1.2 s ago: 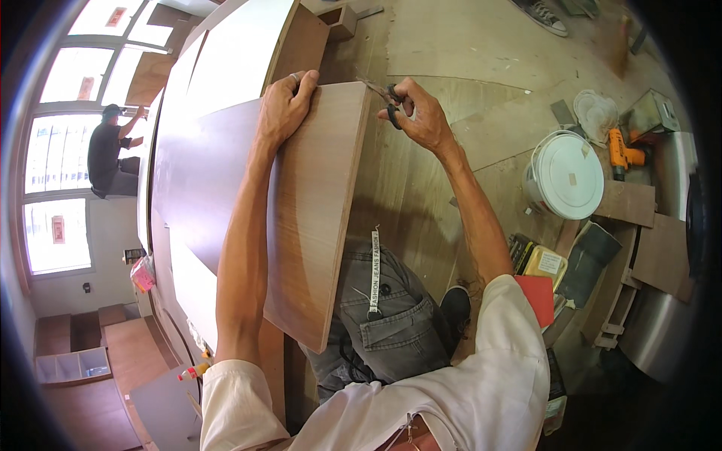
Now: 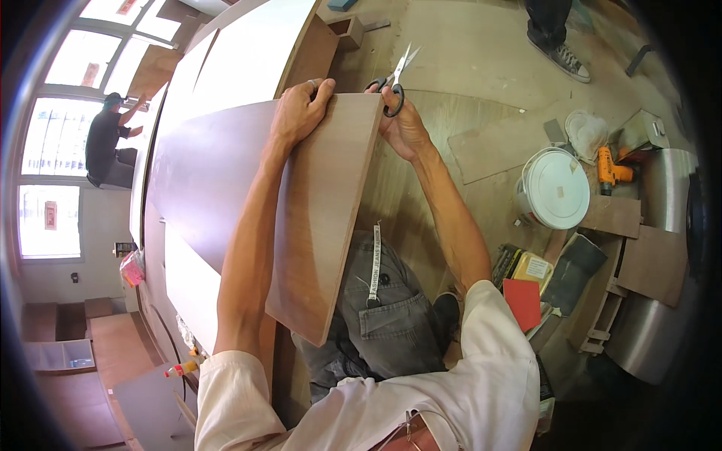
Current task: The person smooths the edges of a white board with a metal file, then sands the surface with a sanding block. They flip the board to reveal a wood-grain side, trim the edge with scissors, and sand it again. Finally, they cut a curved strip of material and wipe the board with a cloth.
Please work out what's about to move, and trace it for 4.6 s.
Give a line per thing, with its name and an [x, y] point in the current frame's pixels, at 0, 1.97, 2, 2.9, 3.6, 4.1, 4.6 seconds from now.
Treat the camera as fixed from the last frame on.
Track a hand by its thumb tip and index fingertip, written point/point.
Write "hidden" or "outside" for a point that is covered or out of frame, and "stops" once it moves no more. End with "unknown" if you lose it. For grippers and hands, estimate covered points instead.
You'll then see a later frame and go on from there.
black-handled scissors: [393, 81] [418, 110] [423, 106] [464, 161] [221, 166] [206, 365] hidden
left hand: [331, 81]/[326, 91] [335, 79]/[333, 86] [336, 79]/[333, 86] [404, 91]/[392, 90] [221, 216]/[212, 199] [215, 358]/[212, 357] [203, 340]/[198, 342]
right hand: [389, 88]/[373, 89] [404, 118]/[417, 108] [405, 117]/[418, 108] [438, 164]/[450, 156] [223, 229]/[221, 203] [263, 61]/[271, 42] [404, 112]/[391, 112]

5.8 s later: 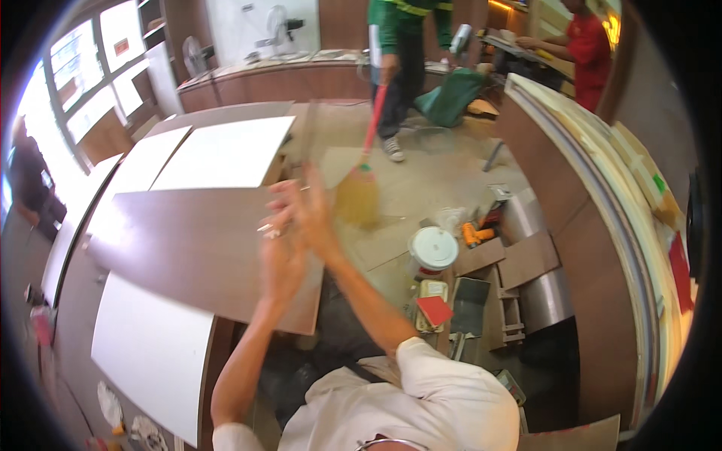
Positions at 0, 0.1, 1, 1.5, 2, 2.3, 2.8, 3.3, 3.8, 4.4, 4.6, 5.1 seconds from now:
metal file with wooden handle: [306, 180] [335, 161] [341, 223] [342, 226] [346, 234] [339, 237] [342, 232] [330, 229] [335, 232] [342, 227] [334, 248] [331, 225]
left hand: [296, 234]/[290, 208] [327, 226]/[320, 200] [288, 188]/[283, 185] stops
right hand: [292, 183]/[302, 161] [321, 177]/[331, 154] [341, 209]/[340, 199] [339, 217]/[337, 204] [343, 226]/[341, 212] [336, 228]/[335, 215] [341, 226]/[340, 213] [330, 226]/[332, 212] [336, 222]/[339, 208] [340, 220]/[341, 206] [335, 235]/[337, 225] [338, 200]/[327, 203]

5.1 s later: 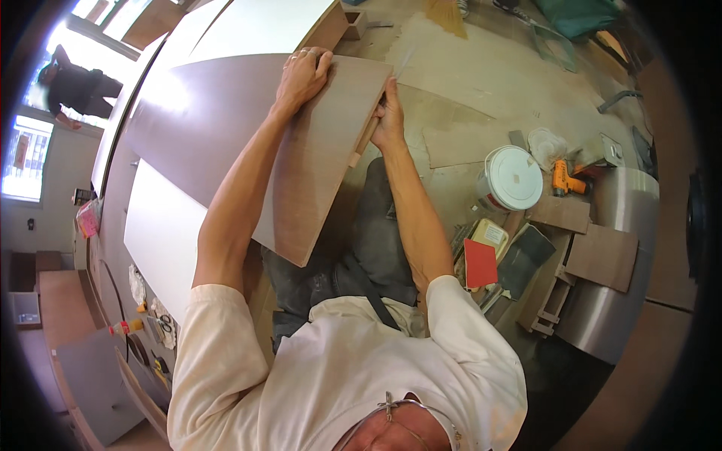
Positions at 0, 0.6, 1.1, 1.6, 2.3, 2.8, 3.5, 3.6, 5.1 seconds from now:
metal file with wooden handle: [381, 108] [443, 102] [255, 110] [142, 293] [134, 263] stops
dark square sanding block: [156, 329] [156, 329] [156, 329] hidden hidden hidden [394, 261] [455, 291] [365, 172]
left hand: [328, 52]/[325, 52] [334, 57]/[329, 56] [210, 158]/[228, 134] [152, 300]/[149, 295] [164, 250]/[158, 249] [158, 251]/[149, 250] [255, 327]/[300, 238] [312, 346]/[394, 232] [372, 57]/[363, 53]
right hand: [394, 78]/[380, 79] [433, 83]/[432, 65] [208, 111]/[203, 103] [207, 161]/[201, 154] [215, 167]/[203, 150] [207, 179]/[203, 146] [340, 289]/[418, 214] [424, 352]/[497, 278] [375, 145]/[395, 131]

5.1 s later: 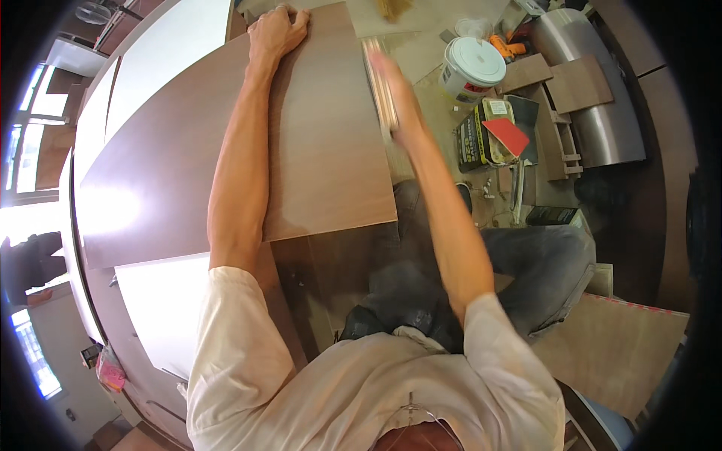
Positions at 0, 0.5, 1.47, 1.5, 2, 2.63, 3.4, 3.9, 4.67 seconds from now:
dark square sanding block: [380, 88] [317, 10] [305, 8] [306, 8] [315, 18] [349, 42] [350, 37] [397, 147] [436, 170]
left hand: [302, 10]/[287, 16] [291, 12]/[282, 15] [292, 10]/[289, 18] [292, 9]/[289, 18] [291, 10]/[288, 20] [288, 10]/[285, 19] [296, 9]/[289, 15] [294, 17]/[290, 21] [388, 59]/[389, 37]
right hand: [375, 59]/[368, 55] outside/[331, 6] outside outside outside [368, 27]/[355, 34] [360, 15]/[344, 29] [413, 119]/[387, 117] [455, 153]/[432, 148]

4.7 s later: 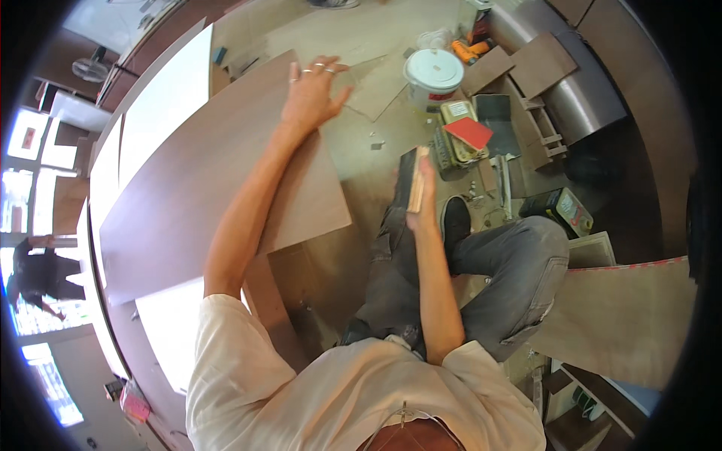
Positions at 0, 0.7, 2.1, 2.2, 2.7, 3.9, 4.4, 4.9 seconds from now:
dark square sanding block: [412, 180] [351, 198] [342, 137] [322, 157] [334, 174] [223, 326] [264, 441] [268, 443]
left hand: [347, 87]/[344, 67] [248, 126]/[242, 115] [312, 143]/[289, 122] [324, 166]/[296, 137] [338, 158]/[312, 129] [226, 342]/[215, 282] [270, 439]/[252, 443] outside
right hand: [424, 160]/[405, 160] [335, 177]/[346, 135] [324, 126]/[332, 127] [309, 148]/[317, 145] [302, 137]/[303, 140] [203, 328]/[165, 283] [260, 388]/[239, 382] [272, 386]/[252, 382]

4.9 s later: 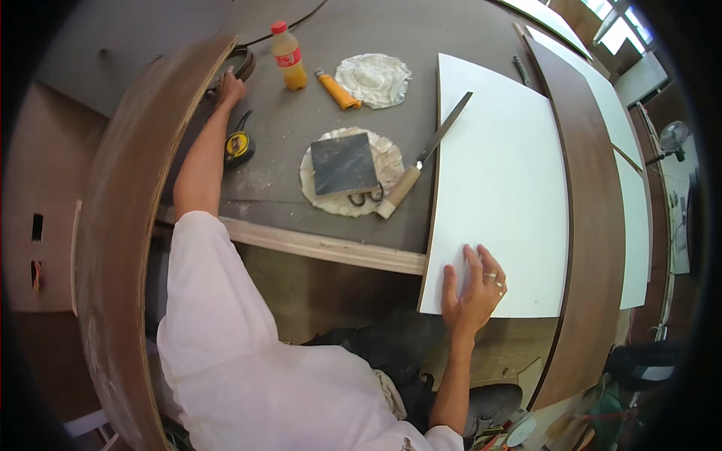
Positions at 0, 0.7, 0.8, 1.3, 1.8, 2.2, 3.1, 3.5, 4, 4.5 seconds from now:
coiled brown edge-banding strip: [238, 64] [250, 80] [254, 88] [290, 163] [530, 281] [542, 316] [564, 330] [542, 409] [518, 434] [528, 398]
left hand: [238, 79]/[231, 68] [253, 94]/[244, 84] [256, 104]/[247, 93] [288, 188]/[276, 168] [450, 267]/[472, 259] [514, 270]/[520, 262] [475, 243]/[482, 220] [595, 319]/[616, 302] [541, 413]/[532, 414] [532, 401]/[524, 401]
right hand: [453, 269]/[470, 250] [452, 266]/[467, 252] [453, 266]/[468, 253] [451, 264]/[464, 251] [514, 272]/[504, 240] [521, 307]/[552, 292] [607, 361]/[613, 342] [623, 381]/[628, 360] [605, 392]/[611, 383] [599, 372]/[602, 372]

